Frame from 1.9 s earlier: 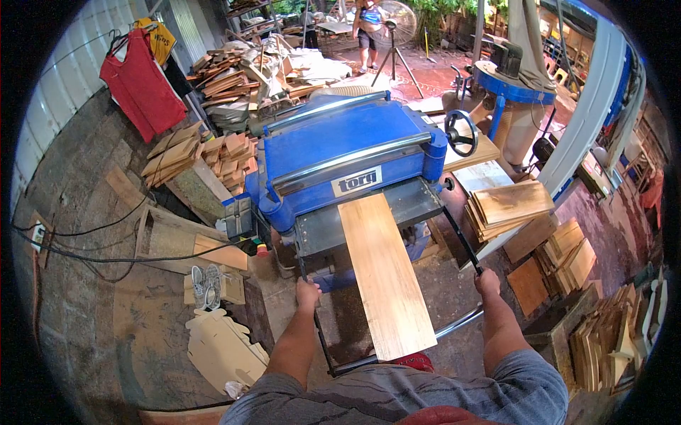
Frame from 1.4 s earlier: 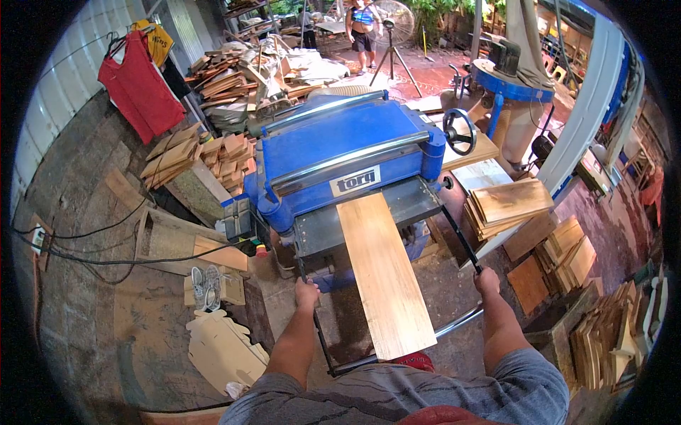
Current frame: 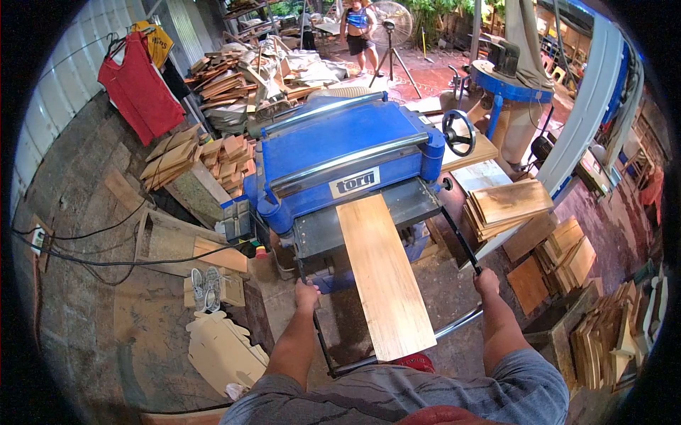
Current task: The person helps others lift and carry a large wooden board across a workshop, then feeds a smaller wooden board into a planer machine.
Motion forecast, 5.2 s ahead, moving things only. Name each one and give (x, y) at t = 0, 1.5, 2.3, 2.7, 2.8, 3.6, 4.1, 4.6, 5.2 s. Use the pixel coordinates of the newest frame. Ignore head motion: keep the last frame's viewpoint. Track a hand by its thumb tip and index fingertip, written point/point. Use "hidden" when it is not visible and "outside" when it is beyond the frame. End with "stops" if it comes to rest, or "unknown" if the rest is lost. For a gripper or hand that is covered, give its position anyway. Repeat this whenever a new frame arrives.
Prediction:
left hand: (310, 281)/(308, 279) (310, 281)/(309, 279) (309, 278)/(297, 272) stops

